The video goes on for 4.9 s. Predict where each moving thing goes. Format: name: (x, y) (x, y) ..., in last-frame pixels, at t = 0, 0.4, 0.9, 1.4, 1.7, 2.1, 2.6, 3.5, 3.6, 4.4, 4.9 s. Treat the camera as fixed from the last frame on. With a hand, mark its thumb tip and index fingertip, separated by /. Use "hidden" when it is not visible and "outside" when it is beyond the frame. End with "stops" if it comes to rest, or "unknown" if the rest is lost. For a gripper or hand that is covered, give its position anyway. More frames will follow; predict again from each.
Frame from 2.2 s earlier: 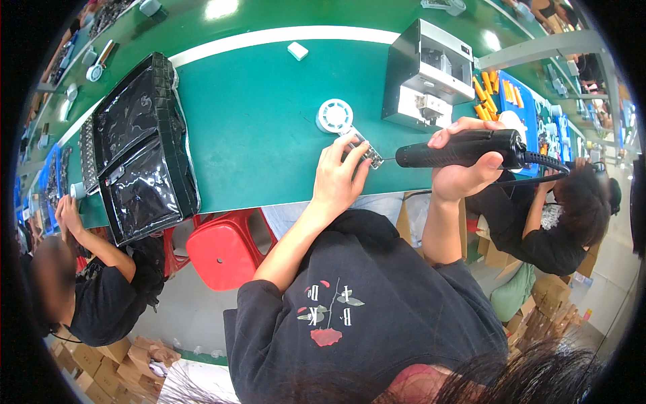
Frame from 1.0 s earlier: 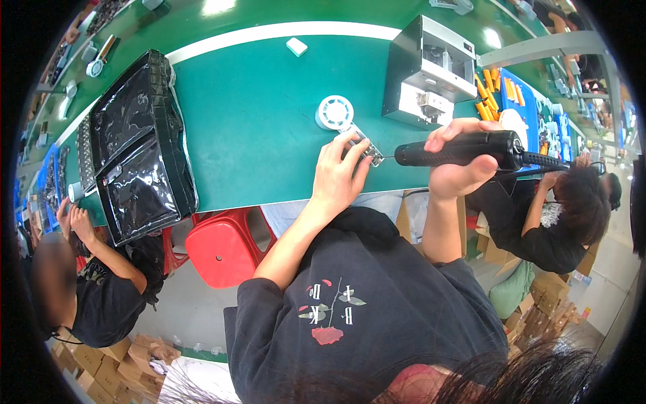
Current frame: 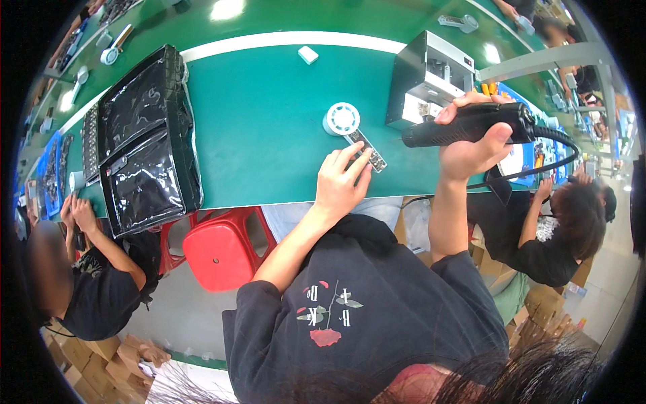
black electric screwdriver: (466, 125) (415, 107) (405, 108) (404, 112) (404, 115) (400, 123) (454, 179) (449, 184) (451, 186) (450, 182) (449, 179)
light blue handheld fan: (353, 134) (356, 135) (357, 137) (358, 136) (358, 138) (356, 136) (354, 135) outside outside outside outside
left hand: (367, 167)/(369, 151) (368, 167)/(371, 152) (368, 168)/(370, 151) (368, 168)/(370, 151) (369, 168)/(370, 151) (369, 168)/(370, 151) (366, 157)/(366, 138) (286, 8)/(305, 5) outside (399, 181)/(392, 180) (415, 185)/(401, 183)
right hand: (511, 127)/(490, 91) (443, 103)/(438, 66) (437, 109)/(427, 65) (433, 114)/(428, 68) (425, 119)/(427, 72) (416, 143)/(414, 82) (457, 154)/(454, 152) (455, 161)/(448, 163) (458, 161)/(450, 165) (454, 156)/(447, 162) (456, 154)/(448, 159)

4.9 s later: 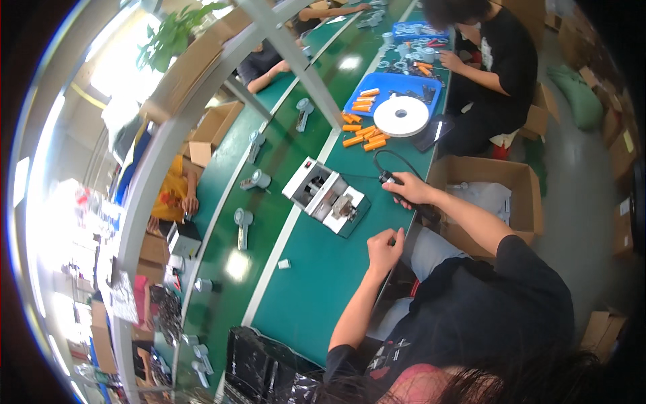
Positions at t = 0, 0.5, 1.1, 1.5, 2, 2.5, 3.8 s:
black electric screwdriver: (408, 195) (431, 179) (417, 190) (404, 202) (417, 202) (418, 202) (387, 243)
left hand: (401, 229)/(395, 240) (410, 229)/(404, 236) (404, 227)/(399, 236) (384, 259)/(382, 270) (346, 297)/(355, 306) (373, 265)/(370, 266) (399, 227)/(380, 215)
right hand: (385, 186)/(391, 191) (385, 184)/(394, 188) (382, 186)/(391, 187) (384, 194)/(388, 192) (391, 193)/(392, 191) (398, 163)/(397, 172) (457, 260)/(461, 265)

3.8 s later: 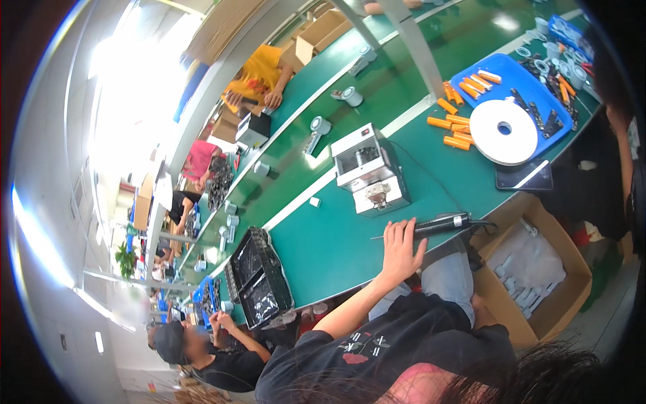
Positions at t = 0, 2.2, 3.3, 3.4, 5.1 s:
right hand: (476, 291)/(476, 296) (467, 294)/(470, 292) (469, 291)/(471, 295) (469, 291)/(469, 295) (465, 293)/(462, 297)

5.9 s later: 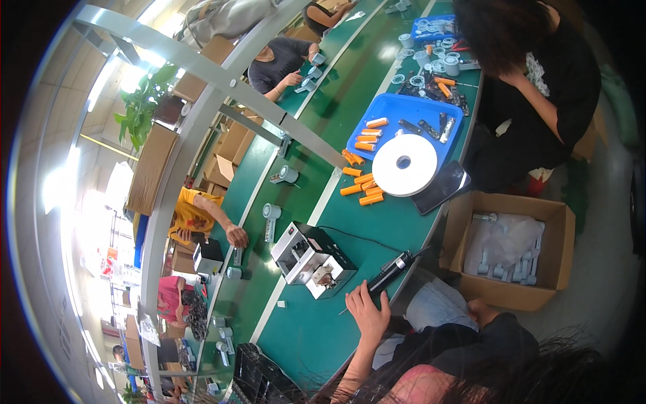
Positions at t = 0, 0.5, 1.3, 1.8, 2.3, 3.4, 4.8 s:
right hand: (466, 305)/(465, 310) (467, 305)/(467, 309) (468, 307)/(467, 313) (470, 303)/(470, 305) (473, 302)/(473, 306) (467, 301)/(469, 303) (472, 284)/(475, 288)

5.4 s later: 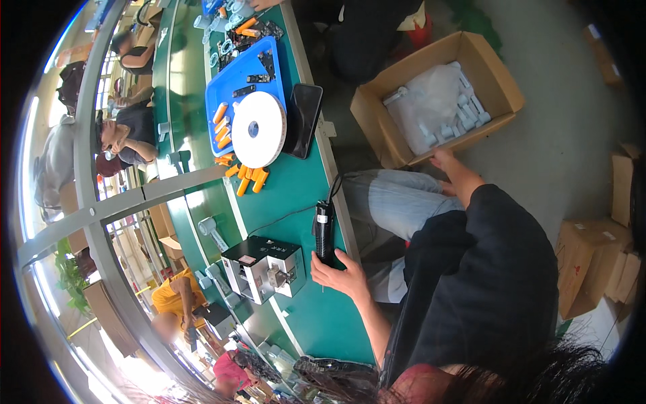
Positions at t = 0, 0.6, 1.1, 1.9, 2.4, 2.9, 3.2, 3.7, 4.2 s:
open cardboard box of fan parts: (438, 102) (323, 310) stops
left hand: (336, 250)/(313, 254) (337, 249)/(313, 253) (338, 249)/(319, 249) (332, 269)/(315, 272) (338, 264)/(326, 265) (374, 268)/(367, 272) (389, 266)/(378, 269) (392, 263)/(377, 270) (393, 260)/(378, 268)
right hand: (430, 147)/(430, 150) (421, 158)/(424, 163) (407, 156)/(413, 154) (392, 175)/(378, 145) (410, 166)/(395, 124) (403, 163)/(388, 127) (401, 161)/(387, 127) (401, 165)/(384, 125) (403, 163)/(383, 121)

